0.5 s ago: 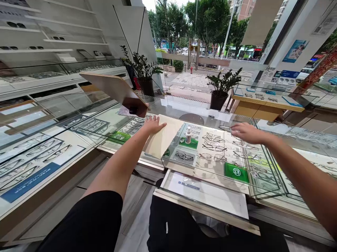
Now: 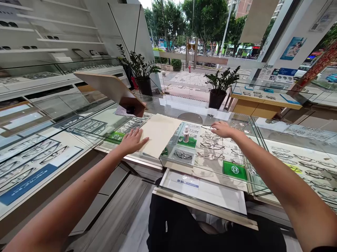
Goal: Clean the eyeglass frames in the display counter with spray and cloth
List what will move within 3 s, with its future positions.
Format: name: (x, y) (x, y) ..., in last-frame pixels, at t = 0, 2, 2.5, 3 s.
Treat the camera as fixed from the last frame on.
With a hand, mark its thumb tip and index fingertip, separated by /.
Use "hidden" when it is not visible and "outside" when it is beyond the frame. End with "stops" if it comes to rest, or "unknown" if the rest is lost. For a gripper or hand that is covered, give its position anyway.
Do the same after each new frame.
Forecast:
cream cleaning cloth: (158, 134) (151, 135) stops
left hand: (148, 138)/(142, 129) (120, 127)/(121, 126) (120, 125)/(121, 126) (120, 127)/(117, 126)

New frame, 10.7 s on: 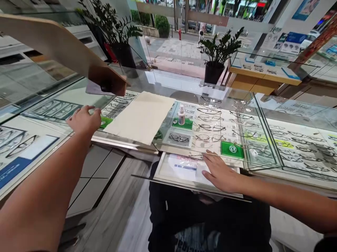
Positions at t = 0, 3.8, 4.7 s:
small white spray bottle: (182, 115) (182, 115) (153, 118)
thin metal eyeglasses: (200, 155) (212, 95) (212, 95)
left hand: (101, 111)/(97, 111) (169, 164)/(173, 159) (159, 122)/(155, 123)

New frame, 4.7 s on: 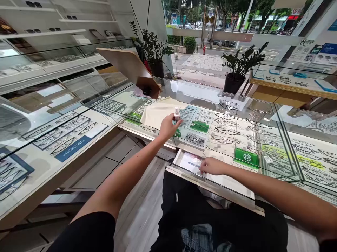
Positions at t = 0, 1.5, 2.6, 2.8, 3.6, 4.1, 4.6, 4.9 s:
black round eyeglasses with tag: (197, 165) (194, 136) (194, 131) stops
black slim eyeglasses: hidden hidden hidden hidden (201, 123) (191, 156) (198, 115) (199, 121)
right hand: (201, 168)/(203, 173) (195, 141)/(194, 139) (192, 148)/(191, 147) (195, 136)/(194, 135) (195, 133)/(194, 124) (195, 168)/(195, 156) (198, 120)/(198, 115) (195, 121)/(196, 121)

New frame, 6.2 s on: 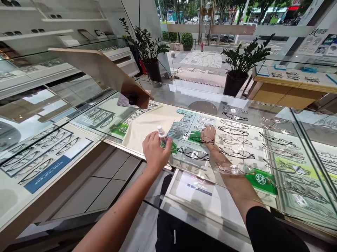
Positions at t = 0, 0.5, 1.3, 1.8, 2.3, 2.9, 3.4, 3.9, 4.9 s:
thin wire-frame eyeglasses: hidden (207, 126) (197, 203) (203, 124) (203, 128) stops
right hand: (203, 132)/(202, 131) (200, 132)/(201, 126) (212, 240)/(201, 201) (196, 124)/(196, 127) (191, 159)/(200, 160) (199, 165)/(200, 164) (198, 127)/(200, 125) unknown

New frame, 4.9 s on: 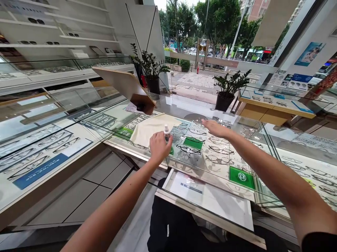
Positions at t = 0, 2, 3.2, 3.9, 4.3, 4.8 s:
silver thin-rimmed eyeglasses: hidden (201, 127) (186, 172) (196, 118) (197, 120) (204, 122)
left hand: (171, 136)/(168, 138) (172, 136)/(165, 130) (170, 137)/(164, 132) (170, 137)/(165, 132) (169, 138)/(166, 135) (169, 144)/(159, 131)
right hand: (200, 120)/(199, 126) (196, 130)/(196, 128) (185, 172)/(185, 162) (195, 115)/(198, 123) (190, 116)/(196, 122) (255, 161)/(249, 151)

